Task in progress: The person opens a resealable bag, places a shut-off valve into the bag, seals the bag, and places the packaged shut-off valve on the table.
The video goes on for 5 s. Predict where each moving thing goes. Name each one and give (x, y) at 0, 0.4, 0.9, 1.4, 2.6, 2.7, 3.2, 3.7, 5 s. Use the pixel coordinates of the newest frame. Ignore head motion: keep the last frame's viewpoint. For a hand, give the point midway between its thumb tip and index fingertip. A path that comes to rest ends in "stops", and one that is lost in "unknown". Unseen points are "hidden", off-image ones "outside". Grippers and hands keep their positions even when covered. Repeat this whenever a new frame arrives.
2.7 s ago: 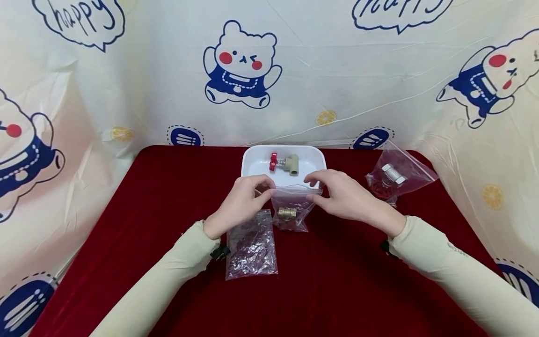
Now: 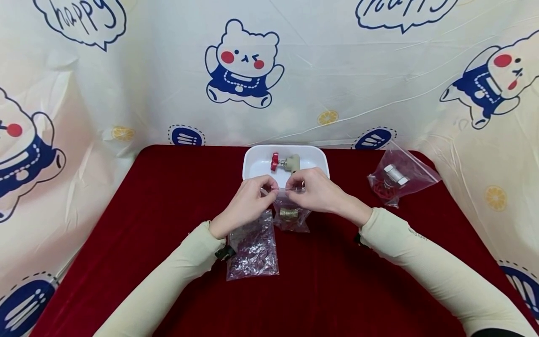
right hand: (281, 193) (279, 193) (282, 195) (299, 195) (307, 196) (305, 196) (304, 196) (301, 196) (289, 195)

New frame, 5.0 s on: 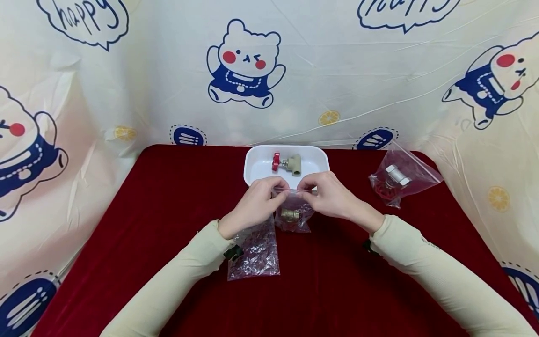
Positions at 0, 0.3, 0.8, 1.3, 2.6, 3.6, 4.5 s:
clear zip bag containing a brass valve: (294, 211) (294, 211) (294, 212) (294, 211) (302, 207) (333, 197) (364, 186)
left hand: (281, 193) (282, 194) (282, 194) (275, 193) (272, 192) stops
right hand: (290, 195) (285, 196) (286, 196) (291, 198) (298, 197) (331, 185) (366, 173)

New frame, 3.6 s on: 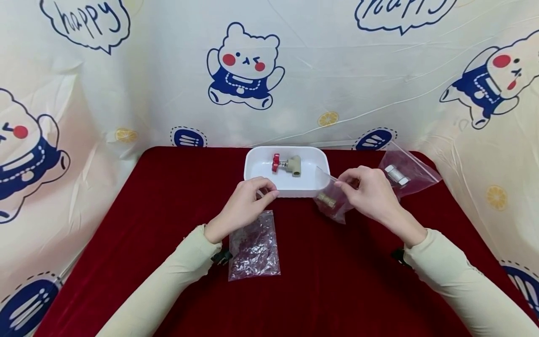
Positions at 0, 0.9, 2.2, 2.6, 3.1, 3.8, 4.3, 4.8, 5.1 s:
clear zip bag containing a brass valve: (332, 197) (362, 185) (371, 187) (370, 187) (374, 184) stops
empty clear zip bag: (253, 245) (253, 245) (253, 245) (253, 245) (253, 245) (253, 245) (253, 245) (263, 246) (267, 249)
left hand: (270, 194) (270, 195) (269, 194) (267, 193) (258, 191) (231, 213) (226, 229) (236, 230) (242, 233)
right hand: (330, 185) (364, 172) (374, 174) (378, 166) (338, 174) (284, 204) (270, 224) (276, 218) (276, 215)

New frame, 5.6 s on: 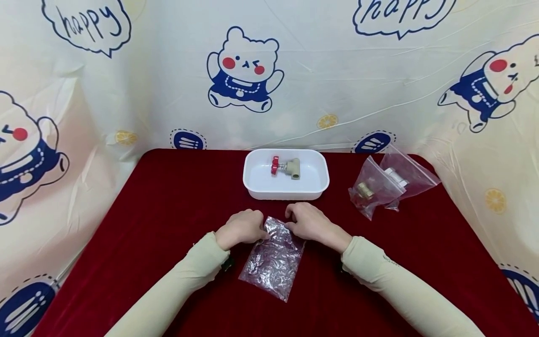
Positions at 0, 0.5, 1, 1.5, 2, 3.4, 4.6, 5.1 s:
empty clear zip bag: (273, 258) (273, 251) (272, 248) (280, 231) (289, 218) (292, 221) (290, 223) (288, 225)
left hand: (255, 237) (260, 227) (262, 222) (265, 204) (284, 203) (281, 216) (284, 215) (279, 214)
right hand: (279, 222) (284, 224) (288, 226) (295, 216) (294, 211) (288, 215) stops

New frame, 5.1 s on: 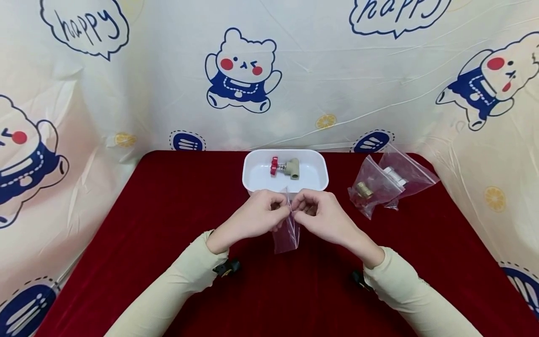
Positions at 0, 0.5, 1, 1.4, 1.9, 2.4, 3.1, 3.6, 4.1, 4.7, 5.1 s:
empty clear zip bag: (286, 225) (287, 223) (290, 223) (288, 224) (300, 225) (294, 220) (294, 225) (298, 229) (295, 225) (295, 220) (290, 221)
left hand: (277, 214) (277, 210) (271, 210) (265, 205) (285, 229) (283, 219) (281, 219) (283, 226) (278, 219) (297, 215) (294, 218)
right hand: (287, 213) (290, 213) (285, 209) (292, 209) (295, 211) (294, 219) (294, 227) (294, 225) (303, 224) (295, 231) (294, 231)

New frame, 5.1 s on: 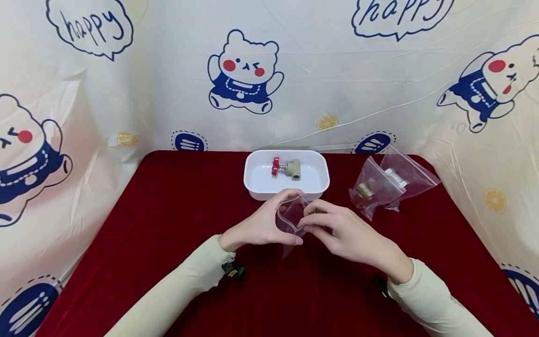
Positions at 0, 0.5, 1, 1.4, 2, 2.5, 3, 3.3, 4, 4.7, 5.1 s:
empty clear zip bag: (292, 221) (291, 222) (289, 219) (288, 218) (286, 219) (287, 218) (286, 217) (284, 215) (284, 213) (287, 210) (288, 209)
left hand: (296, 219) (292, 218) (288, 215) (288, 213) (285, 214) (286, 212) (286, 211) (284, 209) (284, 206) (287, 203) (288, 202)
right hand: (296, 231) (304, 206) (309, 161) (304, 150) (293, 167) (289, 175) (293, 172) (293, 175) (284, 175) (286, 169) (286, 161)

